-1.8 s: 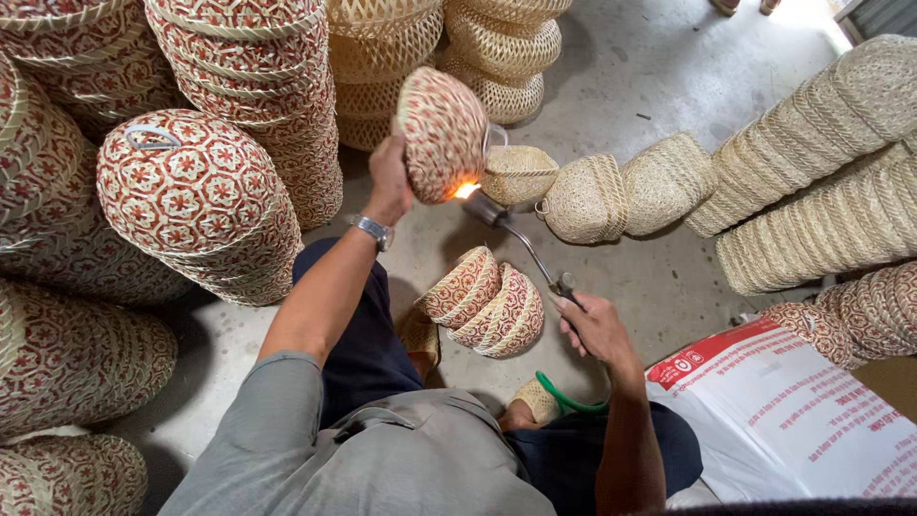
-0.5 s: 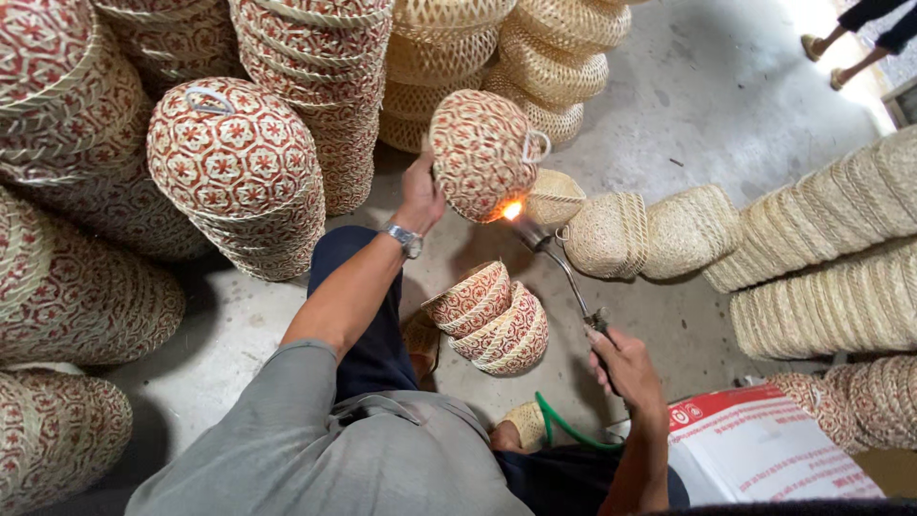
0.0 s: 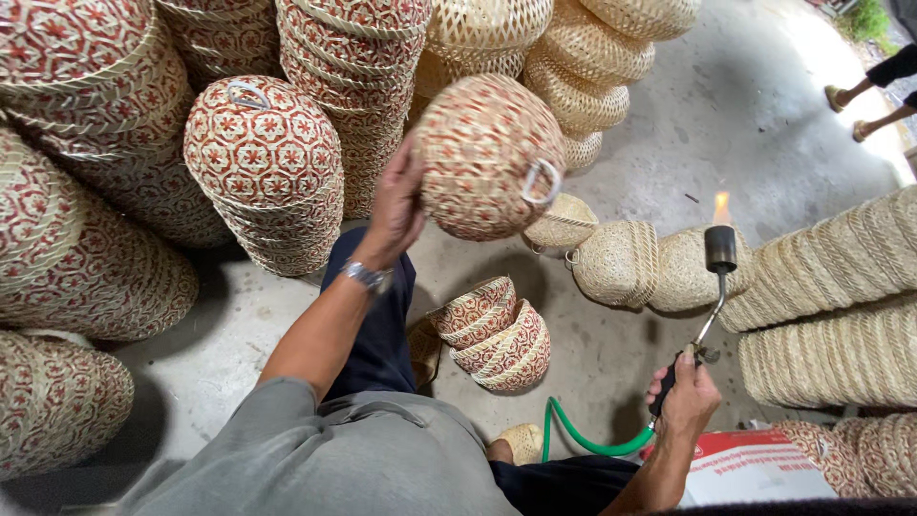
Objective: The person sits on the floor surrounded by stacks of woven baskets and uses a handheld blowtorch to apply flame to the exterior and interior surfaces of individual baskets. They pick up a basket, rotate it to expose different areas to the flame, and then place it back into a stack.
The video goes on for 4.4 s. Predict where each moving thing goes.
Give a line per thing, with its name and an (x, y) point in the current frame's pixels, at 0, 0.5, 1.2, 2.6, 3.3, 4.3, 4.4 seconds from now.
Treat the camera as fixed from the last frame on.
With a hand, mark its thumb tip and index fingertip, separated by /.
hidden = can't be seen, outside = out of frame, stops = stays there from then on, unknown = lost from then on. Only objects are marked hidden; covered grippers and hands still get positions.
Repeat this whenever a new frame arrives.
gas blowtorch with green hose: (714, 312) (711, 292) (705, 269) (686, 279) (714, 295) (696, 293) (703, 291)
red-patterned woven basket with loop: (487, 158) (195, 105) (168, 114) (270, 126) (285, 138) stops
red-patterned woven basket with loop: (471, 305) (471, 305) (471, 305) (471, 305) (478, 303) (468, 335) (470, 336)
small red-patterned woven basket with loop: (483, 322) (483, 322) (483, 322) (483, 322) (483, 322) (491, 353) (493, 355)
short stack of red-patterned baskets: (510, 351) (510, 351) (510, 351) (510, 351) (510, 351) (513, 372) (517, 373)
left hand: (417, 156)/(424, 127) (105, 172)/(79, 126) (60, 150)/(60, 112) (299, 124)/(221, 72) (493, 355)/(490, 307) (474, 378)/(468, 365) (476, 381)/(467, 369)
right hand: (687, 353)/(673, 364) (682, 328)/(667, 342) (672, 307)/(654, 323) (660, 315)/(647, 327) (682, 331)/(667, 345) (666, 332)/(652, 349) (671, 330)/(656, 347)

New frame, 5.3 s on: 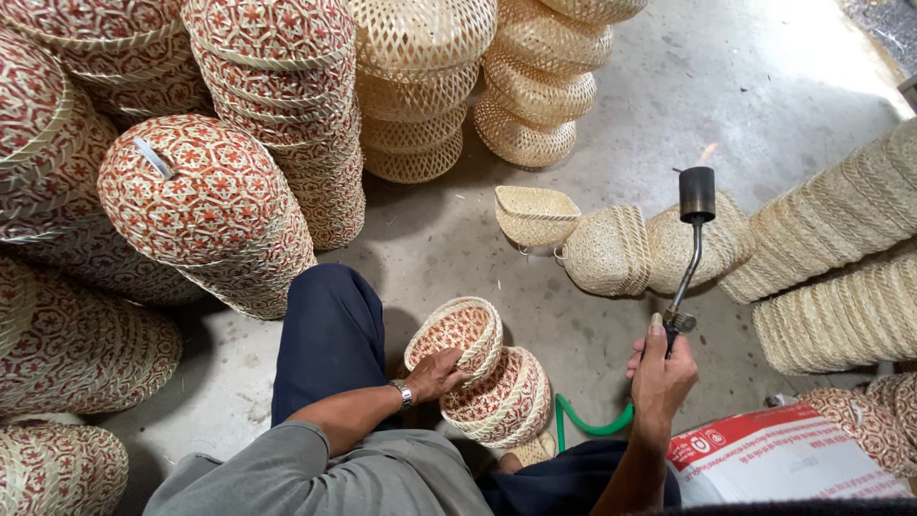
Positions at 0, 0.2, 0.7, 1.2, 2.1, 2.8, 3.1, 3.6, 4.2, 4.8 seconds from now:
gas blowtorch with green hose: (688, 275) (687, 274) (690, 278) (689, 279) (586, 274) (582, 280) (557, 283) (581, 291) (621, 292) (635, 298)
red-patterned woven basket with loop: (451, 340) (450, 348) (465, 353) (459, 348) (501, 314) (497, 319) (483, 322) (474, 275) (473, 259) (470, 255)
small red-patterned woven basket with loop: (480, 357) (480, 364) (497, 373) (494, 364) (537, 302) (531, 309) (518, 313) (508, 282) (537, 317) (537, 317)
short stack of red-patterned baskets: (499, 397) (495, 399) (483, 411) stops
left hand: (466, 376)/(462, 359) (466, 380)/(464, 361) (483, 388)/(474, 374) (482, 370)/(475, 356) (531, 314)/(519, 323) (528, 323)/(517, 330) (518, 323)/(506, 328) (493, 292)/(494, 291) (455, 267)/(459, 247) (438, 243)/(433, 251)
right hand: (656, 323)/(646, 334) (655, 323)/(645, 337) (659, 326)/(648, 339) (657, 326)/(645, 340) (542, 303)/(564, 326) (542, 310)/(566, 332) (535, 314)/(552, 335) (556, 327)/(566, 346) (611, 341)/(609, 354) (617, 347)/(614, 355)

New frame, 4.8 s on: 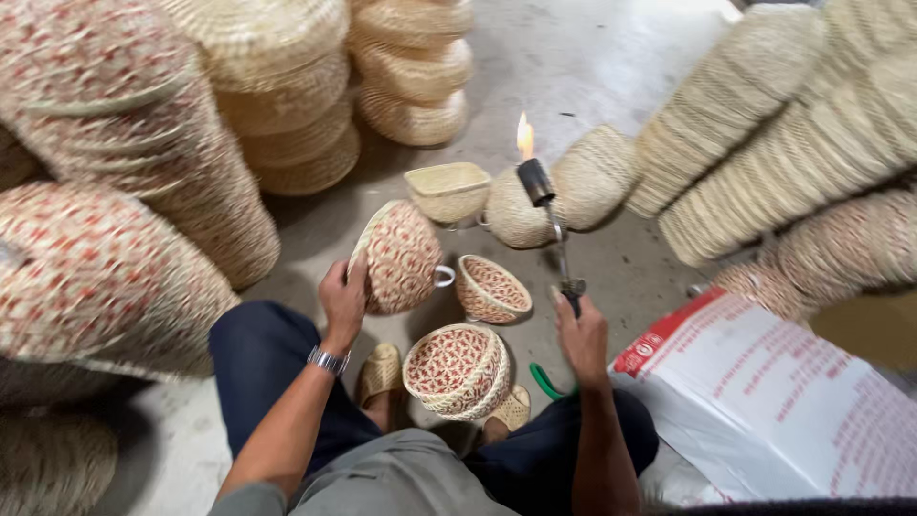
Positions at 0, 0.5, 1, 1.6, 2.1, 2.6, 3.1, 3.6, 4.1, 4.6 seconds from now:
gas blowtorch with green hose: (560, 247) (501, 266) (493, 245) (485, 243) (481, 254) (476, 235) (487, 217) (485, 254) (499, 230) (483, 242)
red-patterned woven basket with loop: (397, 257) (348, 202) (307, 179) (306, 172) (313, 172) (326, 194) (379, 187) (357, 167) (328, 151) (329, 143)
left hand: (361, 256)/(360, 265) (293, 208)/(305, 216) (223, 180)/(249, 201) (216, 183)/(237, 158) (221, 172)/(245, 162) (274, 162)/(276, 189) (346, 194)/(359, 192) (304, 180)/(315, 176) (262, 166)/(275, 164) (258, 164)/(275, 152)
right hand: (558, 297)/(559, 305) (524, 320)/(522, 331) (516, 293)/(515, 312) (510, 285)/(518, 304) (511, 287)/(517, 308) (512, 269)/(519, 292) (513, 262)/(524, 283) (525, 294)/(531, 315) (521, 264)/(524, 284) (508, 281)/(512, 303)

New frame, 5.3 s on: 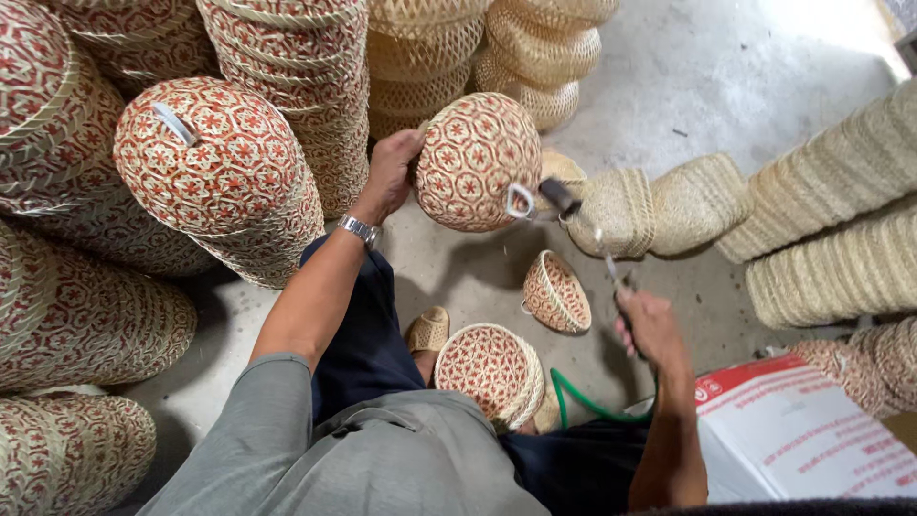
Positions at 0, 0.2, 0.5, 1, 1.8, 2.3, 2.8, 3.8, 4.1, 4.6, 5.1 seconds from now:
gas blowtorch with green hose: (602, 251) (598, 252) (603, 238) (643, 220) (642, 216) (599, 245) (596, 238) (641, 214) (619, 221) (558, 229) (565, 218)
red-patterned woven basket with loop: (477, 162) (475, 160) (458, 176) (541, 249) (544, 248) (502, 173) (497, 167) (545, 267) (522, 286) (495, 196) (488, 175)
left hand: (422, 131)/(433, 142) (438, 151)/(444, 150) (460, 208)/(467, 208) (509, 312)/(524, 305) (495, 265)/(479, 230) (463, 204)/(449, 176) (462, 199)/(442, 171) (483, 250)/(474, 216) (474, 264)/(479, 261) (457, 213)/(453, 202) (459, 203)/(440, 183)
right hand: (622, 291)/(619, 319) (615, 296)/(609, 317) (620, 283)/(619, 308) (598, 262)/(607, 285) (601, 272)/(609, 286) (611, 294)/(614, 312) (595, 276)/(605, 287) (604, 270)/(617, 271) (597, 270)/(608, 285) (566, 278)/(578, 282) (572, 264)/(582, 268)

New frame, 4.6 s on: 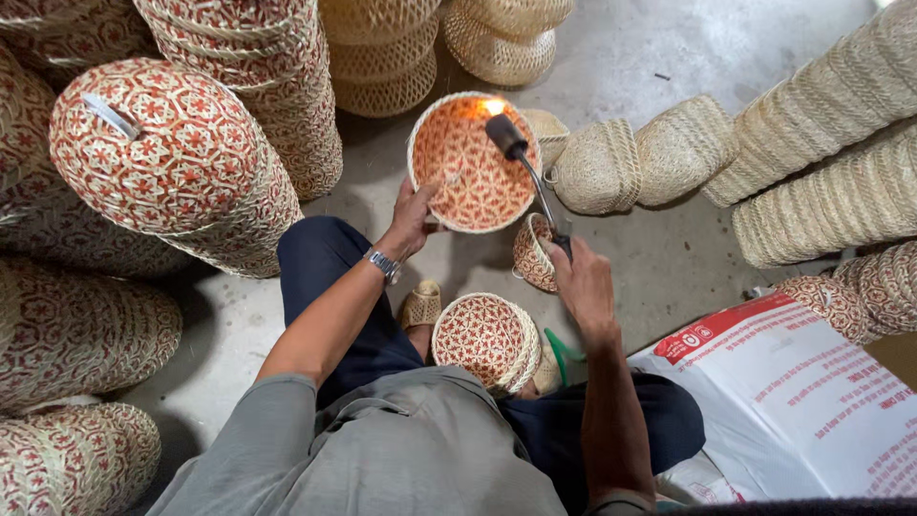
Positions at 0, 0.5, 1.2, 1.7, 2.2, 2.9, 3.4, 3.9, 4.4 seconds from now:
gas blowtorch with green hose: (540, 193) (547, 181) (562, 167) (558, 166) (574, 194) (574, 182) (600, 170) (624, 176) (615, 183)
red-patterned woven basket with loop: (474, 162) (465, 139) (460, 151) (446, 146) (437, 124) (464, 132) (501, 170) (527, 245) (505, 214)
left hand: (435, 182)/(430, 170) (436, 171)/(416, 151) (416, 161)/(397, 131) (400, 157)/(386, 117) (390, 148)/(376, 115) (434, 174)/(413, 155) (474, 215)/(465, 201) (467, 207)/(459, 183) (453, 217)/(460, 211)
right hand: (550, 244)/(562, 248) (555, 230)/(566, 233) (574, 215)/(593, 226) (582, 216)/(599, 227) (595, 241)/(604, 265) (581, 224)/(595, 234) (559, 214)/(568, 233) (587, 234)/(605, 242) (605, 239)/(604, 254)

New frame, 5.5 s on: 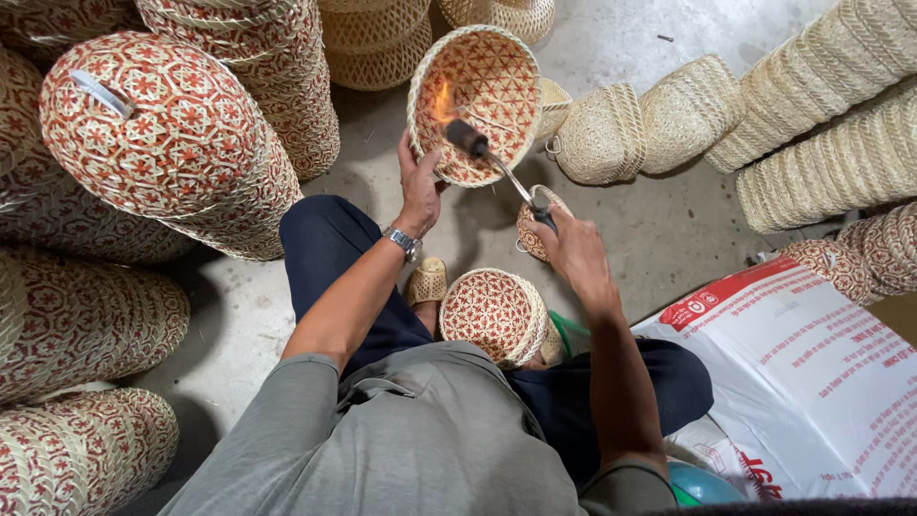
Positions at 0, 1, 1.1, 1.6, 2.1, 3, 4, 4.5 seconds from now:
gas blowtorch with green hose: (514, 182) (583, 192) (587, 188) (600, 175) (591, 184) (575, 196) (599, 186) (577, 185)
red-patterned woven basket with loop: (474, 106) (444, 92) (447, 96) (447, 119) (435, 119) (452, 159) (436, 123) (431, 95)
left hand: (435, 150)/(412, 127) (393, 105)/(390, 85) (394, 100)/(384, 91) (404, 79)/(398, 80) (421, 47)/(453, 36) (458, 129)/(440, 98) (369, 92)/(381, 100) (360, 92)/(384, 77)
right hand: (532, 221)/(548, 217) (597, 231)/(603, 256) (602, 230)/(605, 253) (615, 221)/(616, 246) (617, 235)/(616, 256) (595, 240)/(595, 261) (622, 230)/(623, 253) (608, 237)/(608, 258)

